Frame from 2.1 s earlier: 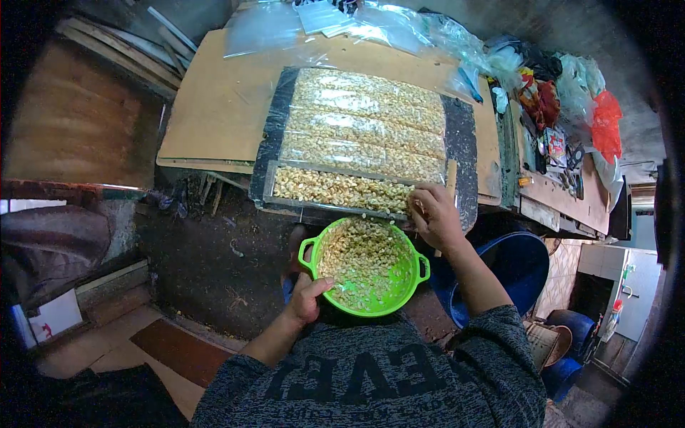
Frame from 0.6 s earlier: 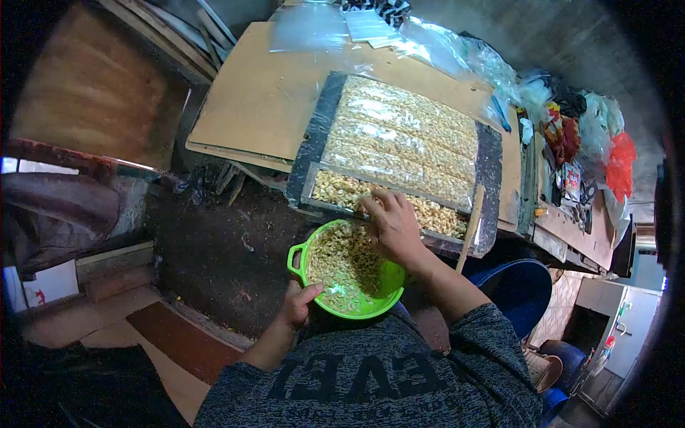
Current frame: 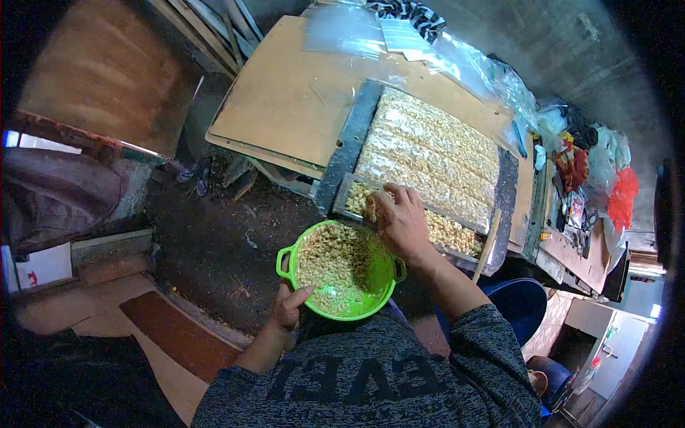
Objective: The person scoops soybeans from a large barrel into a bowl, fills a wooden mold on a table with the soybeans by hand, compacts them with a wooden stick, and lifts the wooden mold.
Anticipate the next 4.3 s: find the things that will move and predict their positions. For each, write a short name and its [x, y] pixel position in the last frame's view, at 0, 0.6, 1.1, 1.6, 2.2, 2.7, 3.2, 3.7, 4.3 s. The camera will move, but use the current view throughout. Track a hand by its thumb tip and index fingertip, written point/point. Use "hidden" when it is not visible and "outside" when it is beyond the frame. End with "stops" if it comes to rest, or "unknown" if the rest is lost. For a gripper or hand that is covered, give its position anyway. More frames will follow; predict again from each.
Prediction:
green plastic colander: [342, 270] [331, 266] [336, 271] [366, 285] [397, 292] [398, 291] [395, 290] stops
flat wooden stick: [487, 246] [487, 246] [487, 246] [487, 246] [487, 246] [487, 246] [487, 246] [495, 249] [502, 252]
left hand: [308, 290]/[297, 254] [298, 287]/[288, 248] [304, 292]/[292, 252] [336, 301]/[334, 264] [364, 300]/[370, 272] [366, 304]/[366, 268] [362, 305]/[362, 267] [360, 306]/[361, 267] [357, 305]/[360, 274]
right hand: [379, 214]/[374, 192] [369, 201]/[358, 185] [364, 240]/[351, 222] [360, 307]/[359, 293] [397, 272]/[388, 278] [483, 238]/[479, 235] [483, 243]/[485, 232] [492, 254]/[500, 244] [496, 258]/[505, 249]

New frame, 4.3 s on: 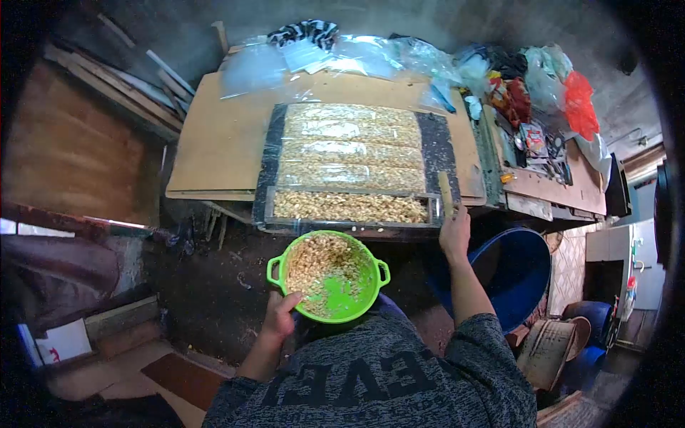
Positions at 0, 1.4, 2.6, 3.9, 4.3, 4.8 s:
flat wooden stick: [448, 208] [441, 194] stops
left hand: [296, 294]/[296, 267] [310, 294]/[307, 267] stops
right hand: [449, 217]/[457, 205] [335, 250]/[323, 257] [395, 214]/[392, 202] [437, 216]/[430, 205] [410, 206]/[400, 192] [384, 216]/[386, 204]

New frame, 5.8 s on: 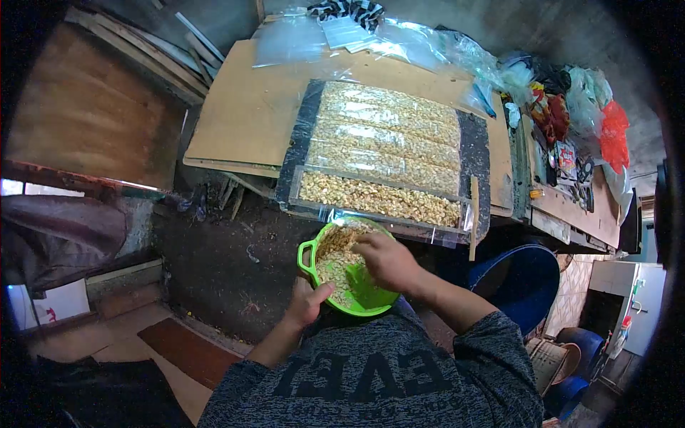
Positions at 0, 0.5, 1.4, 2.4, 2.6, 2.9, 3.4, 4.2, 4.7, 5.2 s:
green plastic colander: [354, 267] [367, 268] [369, 267] [365, 267] [364, 267] stops
right hand: [369, 262]/[356, 243] [366, 304]/[370, 295] [453, 199]/[449, 202] [465, 217]/[463, 210] [458, 219]/[457, 211] [449, 223]/[451, 214] [461, 214]/[455, 203] [469, 231]/[464, 219] [464, 237]/[457, 224] [472, 228]/[465, 209]

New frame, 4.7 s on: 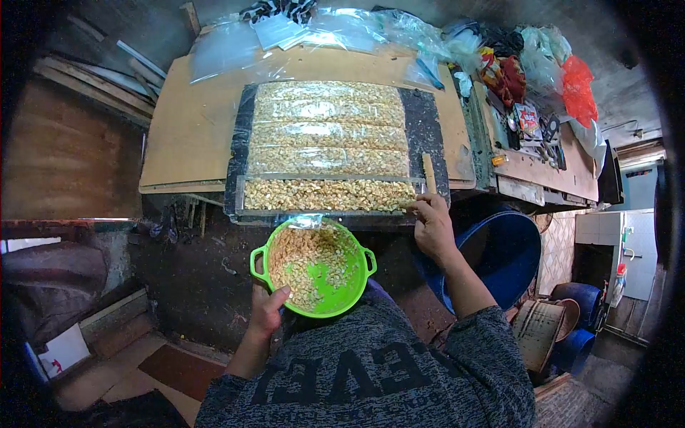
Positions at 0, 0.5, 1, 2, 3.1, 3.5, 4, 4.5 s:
green plastic colander: [314, 267] [312, 267] [310, 268] [302, 272] [253, 277] [216, 274] [166, 244] [162, 188]
left hand: [286, 290]/[277, 254] [285, 291]/[275, 254] [282, 292]/[273, 255] [274, 295]/[265, 261] [233, 303]/[221, 268] [197, 300]/[185, 266] [148, 274]/[143, 254] [141, 215]/[140, 199]
right hand: [422, 219]/[411, 207] [428, 209]/[417, 190] [432, 206]/[423, 189] [380, 208]/[372, 191] [286, 301]/[282, 291] [262, 231]/[260, 224] [253, 190]/[248, 178] [266, 191]/[261, 176]

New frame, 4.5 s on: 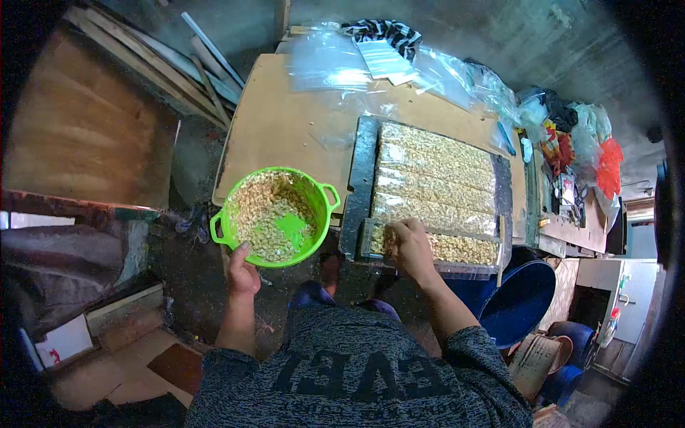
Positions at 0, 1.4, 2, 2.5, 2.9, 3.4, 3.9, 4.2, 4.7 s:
green plastic colander: [276, 217] [297, 179] stops
flat wooden stick: [501, 250] [493, 250] [510, 256] [456, 270] [413, 270] [385, 272] [372, 267] [410, 269] [429, 270]
left hand: [242, 245]/[232, 221] [257, 211]/[249, 208] [368, 278]/[355, 255] [384, 259]/[375, 228] [377, 269]/[369, 236] unknown
right hand: [397, 239]/[394, 224] [496, 268]/[502, 267] [509, 276]/[510, 268] [465, 296]/[460, 289] [415, 296]/[414, 289] [385, 295]/[385, 287] [373, 291]/[375, 283] [399, 293]/[403, 288] [422, 292]/[425, 285]

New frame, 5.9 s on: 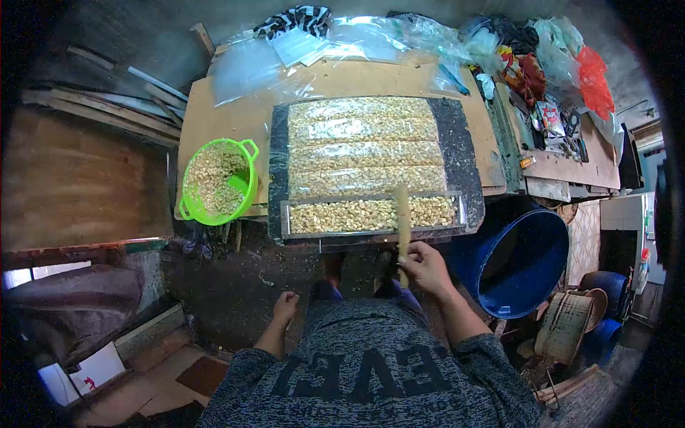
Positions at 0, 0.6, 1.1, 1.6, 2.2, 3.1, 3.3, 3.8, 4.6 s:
flat wooden stick: [404, 234] [399, 242] [428, 242] [451, 239] [461, 241] [453, 240] [460, 241] [467, 254] [469, 256]
left hand: [298, 295]/[295, 295] [303, 295]/[302, 297] [308, 299]/[306, 301] [315, 299]/[313, 301] [324, 300]/[322, 302] [324, 301]/[323, 302] stops
right hand: [398, 261]/[403, 255] [403, 266]/[404, 258] [430, 263]/[430, 256] [450, 260]/[449, 254] [462, 261]/[461, 256] [455, 261]/[454, 255] [459, 262]/[458, 257] [468, 278]/[468, 272] [471, 279]/[471, 270]

